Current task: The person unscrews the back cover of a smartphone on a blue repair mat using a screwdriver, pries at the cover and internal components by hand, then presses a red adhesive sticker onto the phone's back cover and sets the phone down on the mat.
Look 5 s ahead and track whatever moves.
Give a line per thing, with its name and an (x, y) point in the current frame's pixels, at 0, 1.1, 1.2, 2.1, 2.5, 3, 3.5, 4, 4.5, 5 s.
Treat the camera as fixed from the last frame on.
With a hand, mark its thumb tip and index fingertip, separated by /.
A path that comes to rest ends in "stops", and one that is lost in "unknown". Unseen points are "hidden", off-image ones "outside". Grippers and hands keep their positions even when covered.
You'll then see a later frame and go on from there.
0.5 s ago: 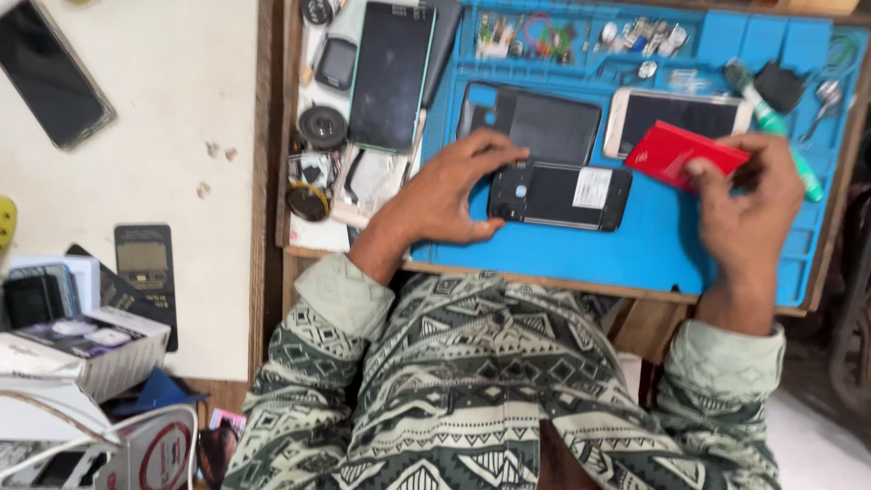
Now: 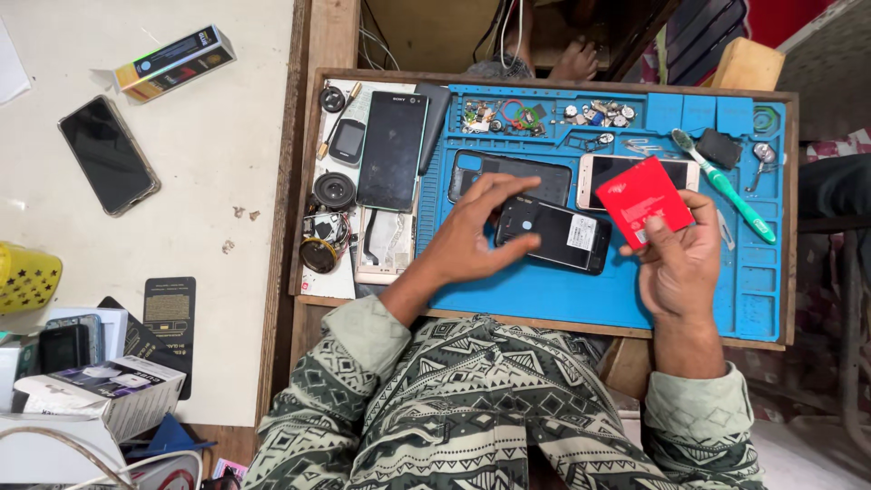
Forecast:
black smartphone with open back: (553, 234) (512, 220) (512, 220) (507, 224) (510, 229) (510, 230) (512, 227) (515, 226) (522, 228) (514, 220)
red phone battery: (644, 201) (628, 192) (628, 195) (529, 242) (517, 238) (522, 244) (519, 238) (522, 238) (528, 237) (520, 231)
left hand: (530, 241)/(535, 177) (486, 173)/(496, 159) (486, 172)/(496, 156) (491, 187)/(493, 156) (491, 184)/(496, 158) (490, 176)/(499, 162) (509, 222)/(508, 158) (515, 234)/(515, 155) (520, 233)/(518, 155) (512, 224)/(504, 148)
right hand: (659, 216)/(674, 196) (642, 208)/(645, 184) (643, 213)/(652, 189) (566, 266)/(541, 247) (556, 271)/(523, 245) (552, 273)/(528, 255) (533, 275)/(531, 245) (537, 268)/(561, 197) (549, 244)/(560, 198) (859, 214)/(850, 203)

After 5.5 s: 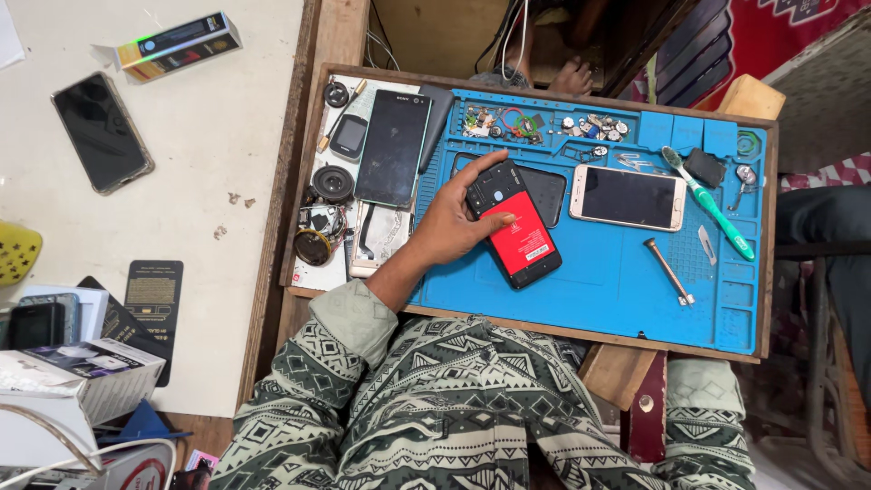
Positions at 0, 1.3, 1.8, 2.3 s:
black smartphone with open back: (513, 225) (426, 151) (415, 168) (435, 186)
red phone battery: (519, 233) (430, 158) (417, 178) (436, 196)
left hand: (511, 222)/(506, 153) (422, 126)/(435, 121) (416, 144)/(432, 135) (440, 164)/(449, 151)

